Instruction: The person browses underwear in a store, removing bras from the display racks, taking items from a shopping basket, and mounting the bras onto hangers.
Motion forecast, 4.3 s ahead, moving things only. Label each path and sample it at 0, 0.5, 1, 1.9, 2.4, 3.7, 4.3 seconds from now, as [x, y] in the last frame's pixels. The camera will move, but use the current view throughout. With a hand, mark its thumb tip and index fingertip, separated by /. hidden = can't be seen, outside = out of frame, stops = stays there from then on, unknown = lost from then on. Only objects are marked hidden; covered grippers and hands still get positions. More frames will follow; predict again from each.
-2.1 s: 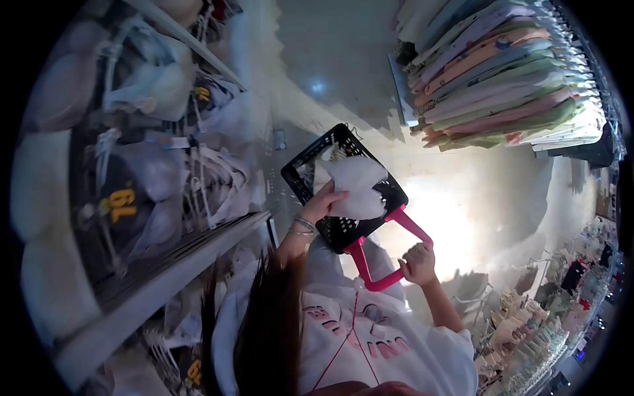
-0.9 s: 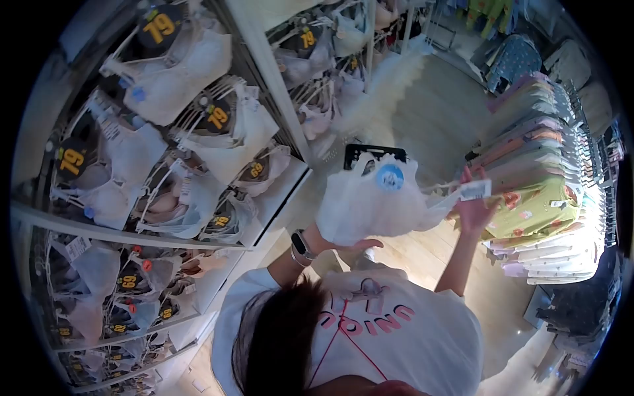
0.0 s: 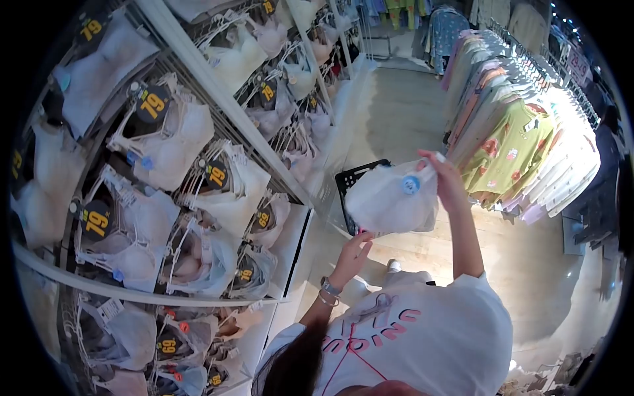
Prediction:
black shopping basket with pink handle: [359, 190] [376, 186] [368, 168] [380, 127] [400, 103] [399, 66] [399, 50]
white bra with blue sticker: [392, 200] [449, 201] [422, 176] [391, 127] [421, 96] [419, 49] [394, 9]
left hand: [370, 245]/[371, 238] [395, 198]/[389, 199] [383, 171]/[381, 178] [361, 113]/[359, 117] [392, 84]/[389, 88] [395, 44]/[393, 47] [392, 4]/[394, 6]
right hand: [435, 156]/[420, 152] [422, 195]/[424, 199] [399, 168]/[405, 174] [373, 120]/[378, 128] [402, 90]/[406, 97] [423, 42]/[421, 46] [394, 6]/[396, 9]

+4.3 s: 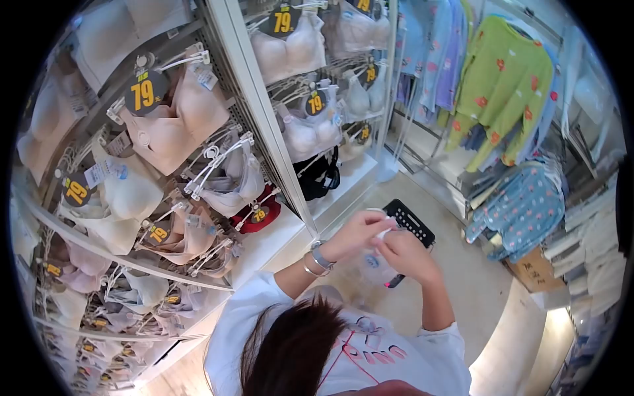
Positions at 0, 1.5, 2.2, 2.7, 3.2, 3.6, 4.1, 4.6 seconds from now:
white bra with blue sticker: [369, 255] [299, 89] [349, 121] [358, 140] [348, 145] [348, 146] [355, 150] [353, 170]
white plastic clip hanger: hidden [315, 10] [354, 78] [353, 104] [345, 108] [350, 111] [352, 125] [343, 117]
left hand: [389, 221]/[393, 226] [269, 71]/[276, 69] [325, 80]/[333, 83] [326, 97]/[333, 100] [324, 106]/[331, 112] [318, 109]/[325, 115] [337, 127]/[327, 117] [322, 126]/[318, 128]
right hand: [377, 245]/[384, 249] [331, 18]/[336, 19] [387, 89]/[389, 89] [382, 110]/[383, 106] [374, 117]/[376, 115] [381, 122]/[382, 120] [378, 126]/[380, 125] [410, 167]/[408, 155]

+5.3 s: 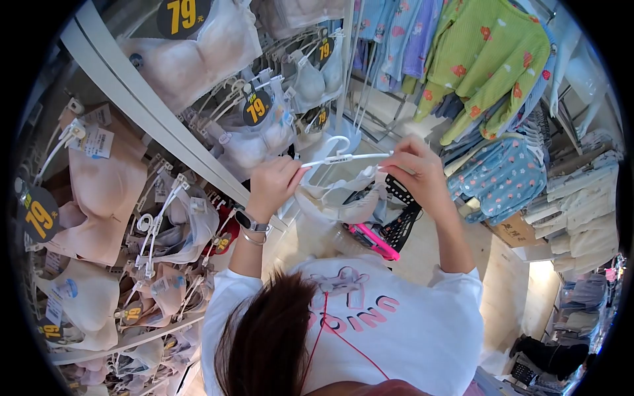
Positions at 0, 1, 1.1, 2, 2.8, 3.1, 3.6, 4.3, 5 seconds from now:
white bra with blue sticker: [340, 201] [341, 203] [342, 204] [345, 199] [299, 119] [309, 109] [259, 86] [246, 78] [233, 65]
white plastic clip hanger: [339, 158] [344, 164] [347, 163] [346, 164] [306, 37] [291, 38] [228, 9] [218, 15] outside
left hand: [307, 169]/[297, 169] [310, 172]/[303, 174] [314, 171]/[307, 173] [317, 173]/[308, 175] [209, 57]/[187, 39] [217, 45]/[191, 28] [206, 102]/[193, 88] [223, 84]/[186, 79] [226, 85]/[167, 88]
right hand: [392, 163]/[391, 157] [421, 160]/[389, 154] [401, 171]/[384, 157] [389, 163]/[384, 165] [360, 41]/[361, 41] [336, 23]/[336, 24] [270, 0]/[271, 3] [250, 12]/[253, 15] outside

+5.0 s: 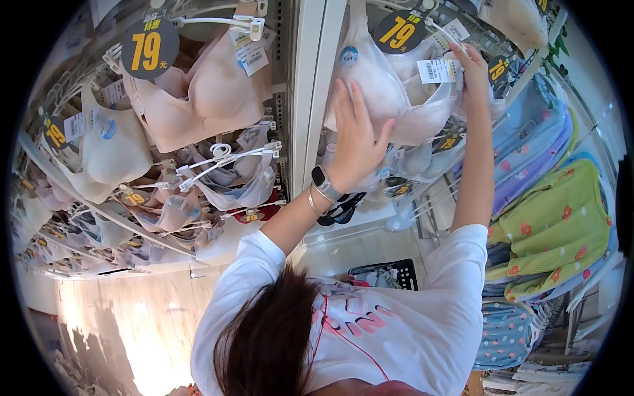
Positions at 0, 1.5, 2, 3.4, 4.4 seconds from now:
black shopping basket with pink handle: [384, 277] [401, 290] [400, 296] [372, 300] [372, 300]
white bra with blue sticker: [391, 104] [378, 97] stops
beige lace-trimmed bra: hidden hidden [392, 297] [362, 297] [398, 327]
left hand: [391, 123]/[352, 82] [392, 300]/[397, 296] [375, 304]/[366, 302] [353, 306]/[348, 304] [432, 318]/[427, 322]
right hand: [451, 46]/[450, 46] [375, 339]/[375, 340] [373, 335]/[366, 337] [350, 294]/[348, 297] [440, 344]/[442, 338]

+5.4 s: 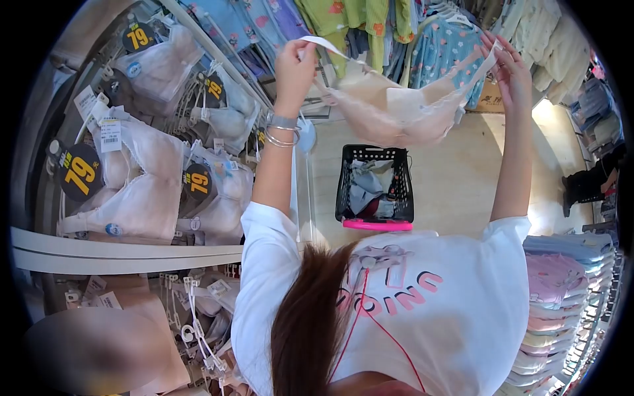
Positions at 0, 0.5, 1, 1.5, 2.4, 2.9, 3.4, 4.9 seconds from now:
black shopping basket with pink handle: [374, 185] [374, 185] [374, 185] [372, 186] [362, 223] [363, 240] [364, 258] [372, 350]
beige lace-trimmed bra: [398, 112] [411, 87] [371, 176] [365, 215] [416, 233] [412, 225] [397, 225] [390, 357]
left hand: [314, 45]/[314, 43] [359, 24]/[365, 19] [349, 153]/[354, 148] [366, 217]/[362, 222] [430, 228]/[427, 234] [431, 204]/[423, 208] [402, 211]/[397, 214] [385, 363]/[388, 354]
right hand: [498, 49]/[493, 37] [494, 38]/[489, 33] [409, 156]/[405, 162] [371, 237]/[375, 232] [444, 225]/[433, 221] [425, 198]/[419, 198] [394, 202]/[387, 204] [378, 356]/[373, 358]

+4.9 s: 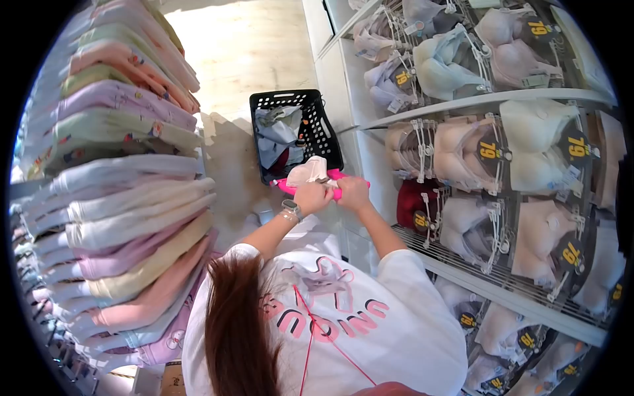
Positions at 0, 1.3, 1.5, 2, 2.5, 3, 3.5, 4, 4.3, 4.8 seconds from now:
black shopping basket with pink handle: [294, 136] outside outside outside outside outside outside outside outside outside
beige lace-trimmed bra: [308, 173] outside outside outside outside outside outside outside outside outside
left hand: [333, 189]/[323, 194] outside outside outside outside outside outside outside stops
right hand: [335, 191]/[341, 189] outside outside outside outside outside outside outside outside outside

